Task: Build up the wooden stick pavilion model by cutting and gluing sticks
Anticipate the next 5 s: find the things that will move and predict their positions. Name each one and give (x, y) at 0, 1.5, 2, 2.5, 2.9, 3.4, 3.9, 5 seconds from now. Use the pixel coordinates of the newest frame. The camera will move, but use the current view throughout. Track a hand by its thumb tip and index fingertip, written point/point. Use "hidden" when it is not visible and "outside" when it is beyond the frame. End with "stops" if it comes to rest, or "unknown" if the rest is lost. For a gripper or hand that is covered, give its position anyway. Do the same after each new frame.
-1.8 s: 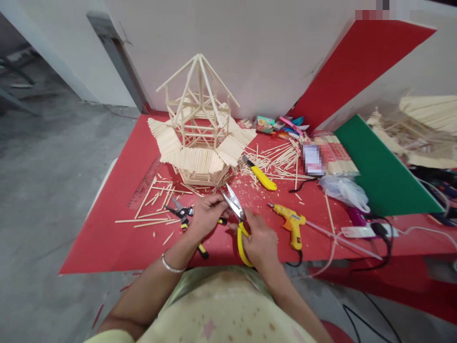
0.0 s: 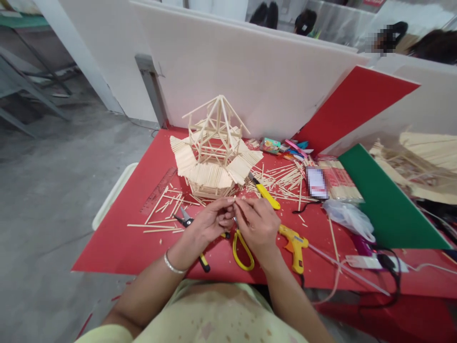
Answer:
short wooden stick: (234, 198) (232, 184) (233, 185) (233, 185) (233, 185) (235, 186) (235, 187) (252, 214)
left hand: (234, 201)/(231, 205) (232, 183)/(228, 188) (232, 184)/(228, 189) (232, 185)/(227, 190) (232, 184)/(228, 189) (232, 184)/(227, 190) (232, 184)/(227, 191) (224, 206)/(218, 214)
right hand: (239, 209)/(236, 199) (235, 193)/(233, 184) (235, 194)/(233, 185) (236, 194)/(234, 186) (238, 195)/(236, 187) (238, 196)/(236, 190) (239, 197)/(236, 190) (250, 211)/(247, 206)

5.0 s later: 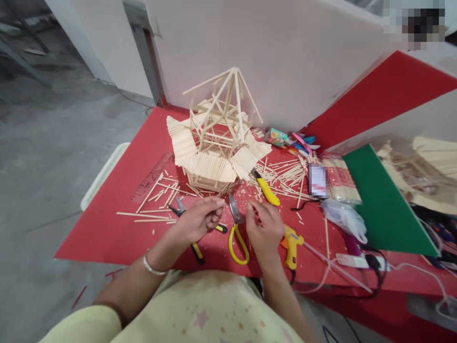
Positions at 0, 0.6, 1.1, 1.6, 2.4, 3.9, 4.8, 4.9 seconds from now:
black and yellow snips: (181, 212) (181, 212) (181, 212) (188, 220) (193, 221) stops
short wooden stick: (254, 212) hidden hidden hidden hidden (240, 237) (238, 234) (237, 236)
left hand: (226, 203)/(218, 211) (203, 207)/(204, 210) (183, 203)/(187, 202) (178, 200)/(184, 200) (159, 203)/(165, 201) (157, 198)/(158, 200) (161, 179)/(163, 180) (160, 179)/(163, 180)
right hand: (252, 209)/(250, 202) (223, 211)/(222, 211) (218, 216)/(219, 216) (210, 229)/(210, 220) (225, 226)/(227, 218) (233, 230)/(231, 223) stops

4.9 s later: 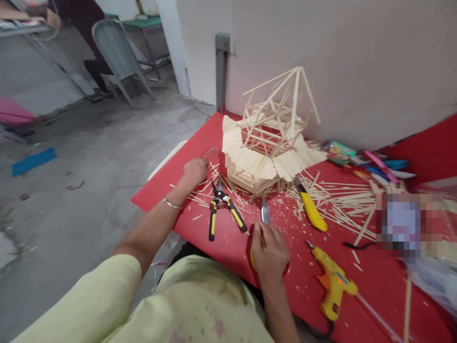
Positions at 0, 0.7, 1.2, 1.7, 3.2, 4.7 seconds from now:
yellow-handled scissors: (265, 220) (265, 220) (265, 220) (265, 220) (265, 220) (266, 232)
short wooden stick: (263, 238) (262, 234) (263, 223) (270, 193) (272, 176) (261, 209)
short wooden stick: hidden (207, 163) (238, 182) (268, 189) (271, 175) (260, 208)
left hand: (205, 167)/(207, 169) (208, 162)/(208, 163) (238, 186)/(238, 182) (269, 193)/(266, 189) (271, 176)/(269, 180) (262, 209)/(259, 210)
right hand: (258, 228)/(257, 223) (255, 224)/(256, 220) (257, 219)/(256, 210) (271, 204)/(273, 192) (275, 187)/(276, 177) (268, 255)/(274, 235)

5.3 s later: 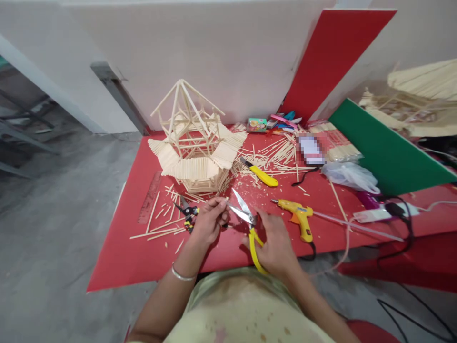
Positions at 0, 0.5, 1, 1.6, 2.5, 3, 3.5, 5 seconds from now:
short wooden stick: (226, 201) hidden hidden hidden hidden (227, 183) (223, 178) (218, 172)
short wooden stick: (226, 202) (229, 208) (230, 211) (236, 213) (224, 188) (224, 183) (221, 178) (217, 172)
left hand: (226, 204)/(225, 204) (237, 210)/(234, 212) (238, 215)/(238, 219) (239, 215)/(239, 223) (225, 189)/(227, 193) (223, 187)/(227, 186) (214, 180)/(222, 182) (218, 173)/(217, 176)
right hand: (247, 232)/(255, 209) (242, 229)/(246, 208) (245, 235)/(241, 217) (251, 237)/(247, 223) (247, 214)/(241, 213) (227, 187)/(224, 190) (222, 181)/(222, 186) (216, 173)/(220, 181)

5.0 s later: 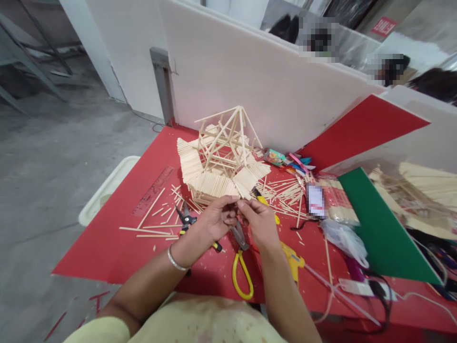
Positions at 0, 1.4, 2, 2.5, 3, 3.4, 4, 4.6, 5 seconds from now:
right hand: (239, 201)/(238, 209) (240, 200)/(242, 210) (241, 201)/(241, 211) (240, 205)/(238, 204) (242, 205)/(246, 203) (242, 206)/(240, 197) stops

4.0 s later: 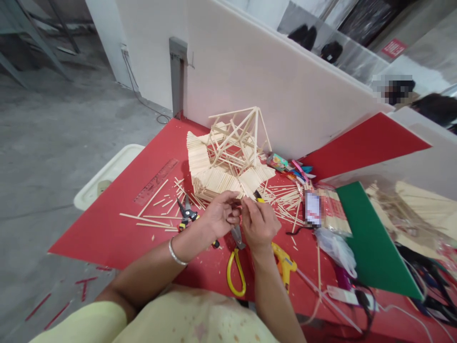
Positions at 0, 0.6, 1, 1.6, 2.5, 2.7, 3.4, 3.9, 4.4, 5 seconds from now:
yellow hot glue gun: (285, 262) (285, 262) (285, 262) (285, 262) (333, 244) (319, 221) (293, 202) (295, 203) (291, 196) (283, 196)
short wooden stick: (239, 196) (239, 196) (242, 197) (245, 210) (247, 216) (245, 211) (244, 204) (244, 204) (241, 202) (238, 202)
left hand: (238, 195)/(237, 199) (239, 194)/(235, 200) (244, 196)/(238, 201) (249, 214)/(243, 214) (249, 220)/(243, 225) (246, 216)/(241, 221) (244, 207)/(239, 214) (245, 209)/(239, 218) (242, 206)/(237, 214) (238, 205)/(235, 213)
right hand: (246, 206)/(244, 199) (243, 207)/(243, 198) (244, 207)/(244, 198) (266, 248)/(266, 236) (306, 254)/(327, 261) (295, 230)/(320, 241) (286, 214)/(301, 209) (288, 216)/(302, 214) (287, 211)/(300, 206) (284, 210)/(293, 207)

